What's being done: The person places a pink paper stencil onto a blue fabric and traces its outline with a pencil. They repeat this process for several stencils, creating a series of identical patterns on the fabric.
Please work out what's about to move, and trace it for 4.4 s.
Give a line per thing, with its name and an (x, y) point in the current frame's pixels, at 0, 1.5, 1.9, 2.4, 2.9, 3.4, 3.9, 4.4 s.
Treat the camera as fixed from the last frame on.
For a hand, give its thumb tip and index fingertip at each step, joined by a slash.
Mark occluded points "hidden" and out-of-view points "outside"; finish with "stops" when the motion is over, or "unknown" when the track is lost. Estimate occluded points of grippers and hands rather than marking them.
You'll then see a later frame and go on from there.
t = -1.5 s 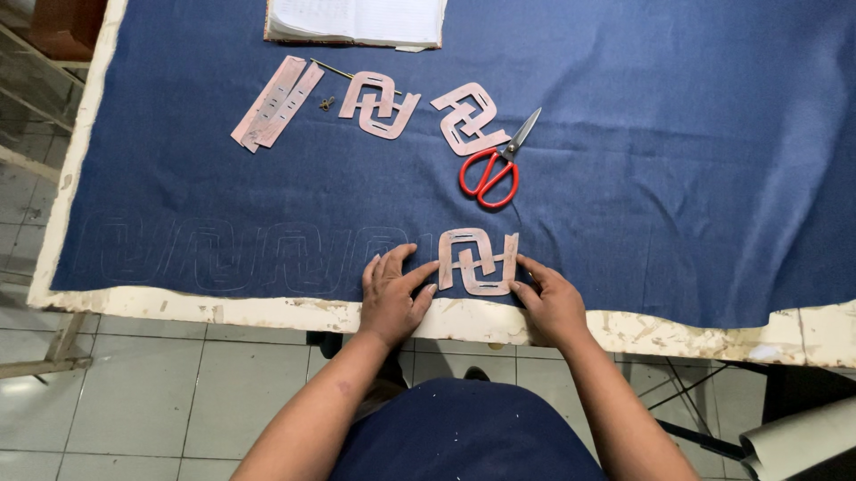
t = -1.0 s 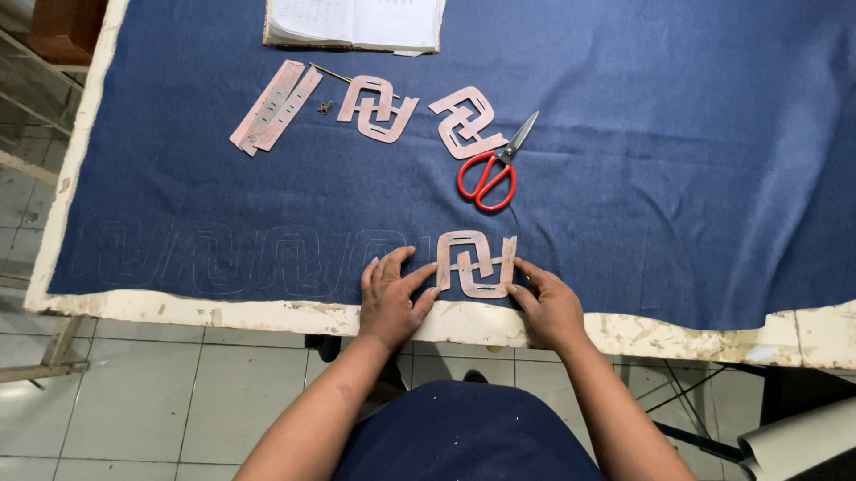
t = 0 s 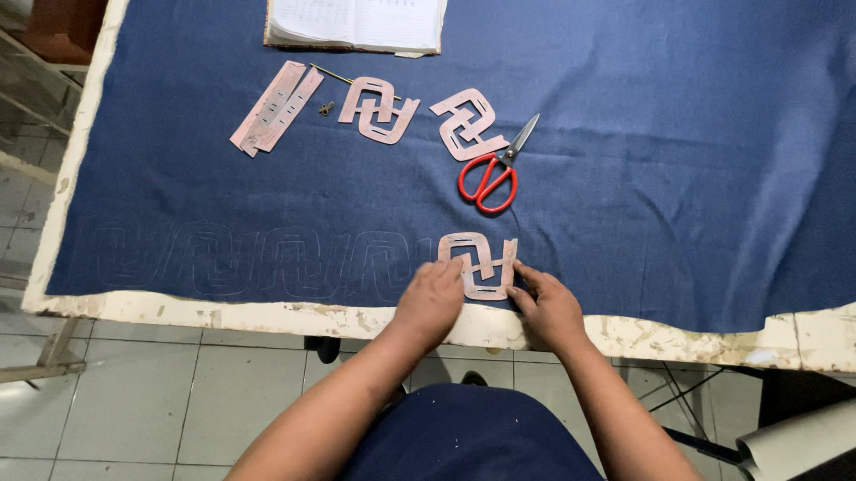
pink paper stencil with interlocking loops: (477, 266) (478, 267) (476, 267) (476, 268) (476, 268) (477, 265) (475, 247) (480, 261)
thin marking pencil: hidden (521, 282) (524, 283) (525, 284) (524, 284) (514, 241) hidden hidden
left hand: (452, 292)/(458, 283) (446, 286)/(459, 256) (435, 287)/(436, 261) (436, 287)/(438, 265) (433, 286)/(436, 262) (475, 300)/(482, 272) (469, 330)/(478, 314) (472, 320)/(473, 294)
right hand: (509, 290)/(516, 262) (511, 293)/(514, 264) (511, 293)/(515, 265) (510, 293)/(514, 264) (510, 294)/(514, 266) (504, 254)/(501, 250) (433, 277)/(437, 277) (439, 256)/(443, 255)

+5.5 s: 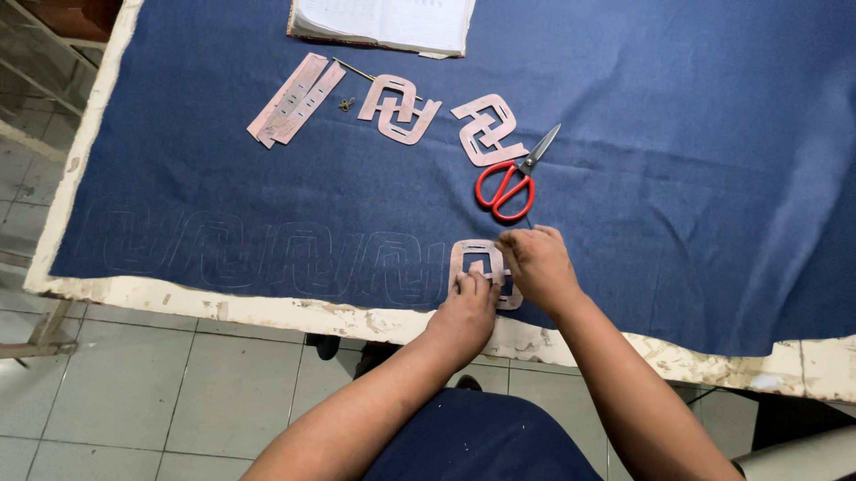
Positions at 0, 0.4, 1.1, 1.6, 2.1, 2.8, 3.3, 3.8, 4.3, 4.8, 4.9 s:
thin marking pencil: (528, 223) (510, 271) (520, 287) (505, 283) (494, 275) hidden hidden hidden hidden hidden hidden
left hand: (481, 309)/(489, 279) (480, 309)/(492, 281) (470, 308)/(488, 283) (465, 295)/(477, 277) (455, 291)/(471, 284) (454, 287)/(456, 277) stops
right hand: (500, 244)/(500, 243) (514, 267)/(516, 263) (519, 290)/(518, 284) (502, 292)/(505, 287) (499, 276)/(502, 271) (489, 247)/(491, 245) (479, 277)/(474, 272) (473, 302)/(474, 296) (464, 307)/(461, 301) (478, 272)/(480, 265) (477, 268)/(480, 262)

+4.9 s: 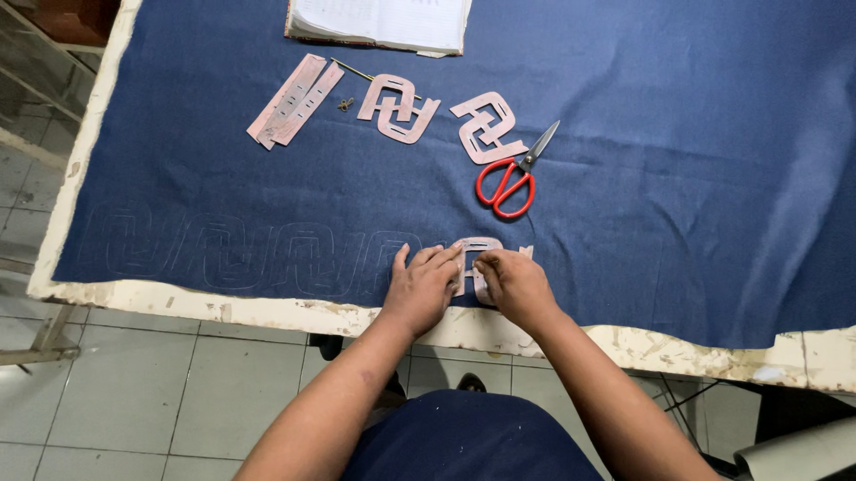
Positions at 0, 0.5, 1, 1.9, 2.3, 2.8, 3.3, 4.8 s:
left hand: (451, 284)/(458, 271) (451, 290)/(475, 268) (478, 295)/(474, 276) (476, 284)/(494, 266) (478, 285)/(494, 269) (477, 285)/(495, 269) (477, 283)/(496, 268) (451, 282)/(473, 267)
right hand: (478, 265)/(481, 260) (488, 259)/(489, 256) (498, 274)/(496, 269) (519, 270)/(523, 265) (524, 262)/(524, 259) (529, 244)/(531, 241) (542, 244)/(542, 241) (493, 315)/(490, 308)

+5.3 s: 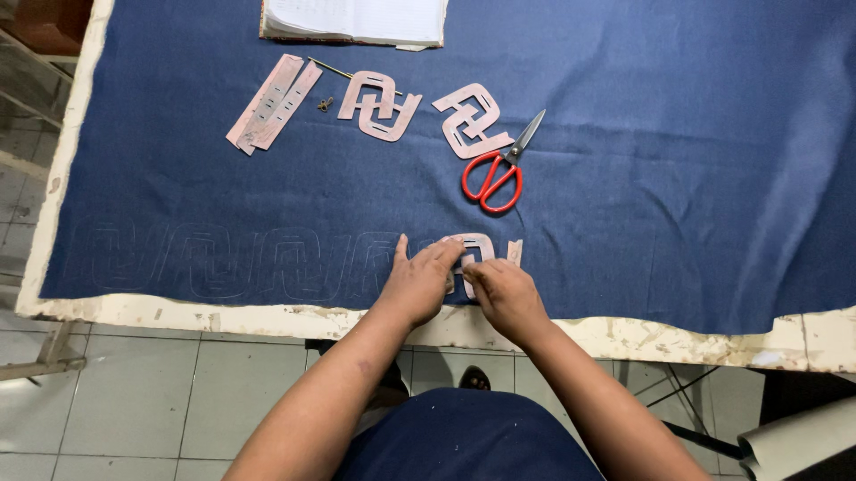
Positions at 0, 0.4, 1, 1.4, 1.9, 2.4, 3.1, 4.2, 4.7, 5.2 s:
pink paper stencil with interlocking loops: (480, 261) (482, 267) (482, 269) (480, 265) (481, 266) (479, 268) (563, 267) (540, 281) stops
thin marking pencil: hidden hidden hidden hidden hidden hidden (594, 256) outside outside (808, 257)
large blue fabric sheet: (472, 156) (472, 156) (472, 156) (472, 156) (472, 156) (472, 156) (472, 156) (472, 156) (529, 144) (532, 137)
left hand: (445, 277)/(460, 245) (445, 280)/(458, 268) (467, 293)/(460, 269) (465, 296)/(464, 267) (465, 295)/(457, 275) (447, 302)/(451, 262) (429, 289)/(424, 253) unknown
right hand: (471, 280)/(467, 274) (498, 297)/(499, 292) (508, 290)/(512, 287) (486, 238)/(482, 235) (480, 237)/(480, 235) (463, 259)/(464, 228) (578, 255)/(582, 255) (854, 257)/outside outside outside

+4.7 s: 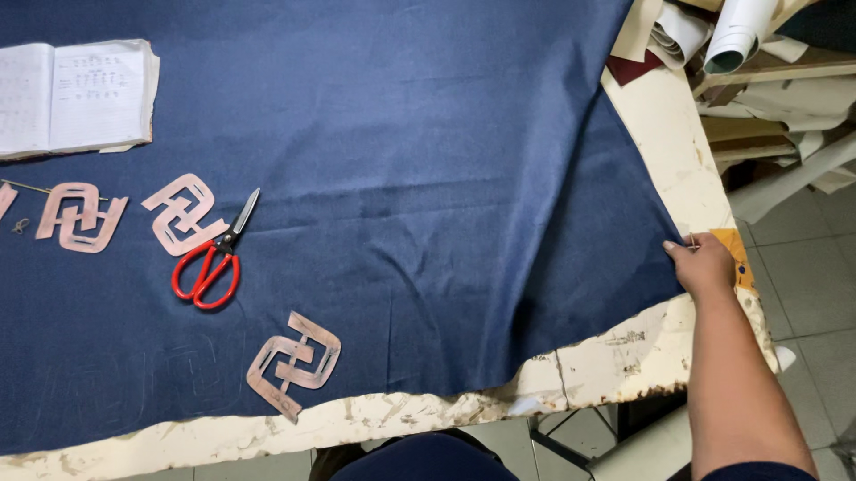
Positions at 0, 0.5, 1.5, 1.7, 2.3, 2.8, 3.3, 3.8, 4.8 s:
pink paper stencil with interlocking loops: (294, 365) (294, 365) (324, 349) (321, 353) (309, 357) stops
thin marking pencil: (691, 246) (598, 272) (399, 326) (396, 334) hidden hidden hidden hidden (372, 340)
large blue fabric sheet: (314, 207) (325, 197) (264, 231) stops
right hand: (658, 238)/(687, 233) (732, 310)/(763, 311) (371, 333)/(384, 336) (372, 337)/(387, 335) (382, 358)/(381, 339) (381, 362)/(380, 339) (380, 364)/(379, 341) (380, 364)/(379, 342) (363, 348)/(366, 335)

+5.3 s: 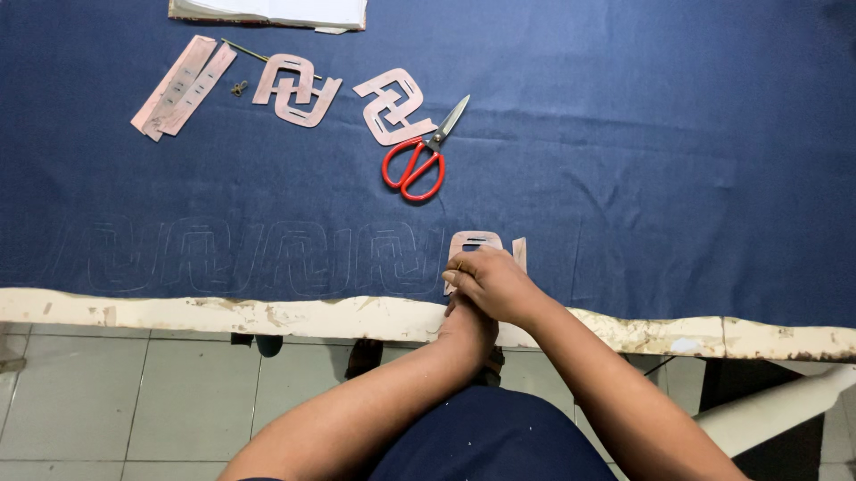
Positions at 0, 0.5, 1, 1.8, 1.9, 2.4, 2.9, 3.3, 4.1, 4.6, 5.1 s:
pink paper stencil with interlocking loops: (484, 250) (483, 249) (475, 265) (487, 266) (486, 265) (485, 266) (488, 267) (487, 267) (484, 253) (489, 262) (488, 266)
thin marking pencil: hidden hidden hidden (509, 260) (509, 262) (511, 277) (502, 282) (497, 263) hidden hidden hidden
left hand: (475, 333)/(471, 318) (481, 339)/(479, 314) (480, 299)/(473, 275) (476, 299)/(491, 273) (475, 296)/(489, 273) (463, 288)/(475, 270) (450, 282)/(473, 277) (449, 281)/(470, 264) (447, 282)/(447, 271) stops
right hand: (447, 275)/(448, 275) (447, 277)/(446, 276) (461, 235)/(461, 235) (512, 258)/(511, 257) (516, 262)/(516, 259) (517, 282)/(518, 277) (503, 285)/(503, 280) (502, 267)/(502, 262) (468, 261)/(465, 255) (475, 286)/(471, 277) (469, 301)/(465, 295)

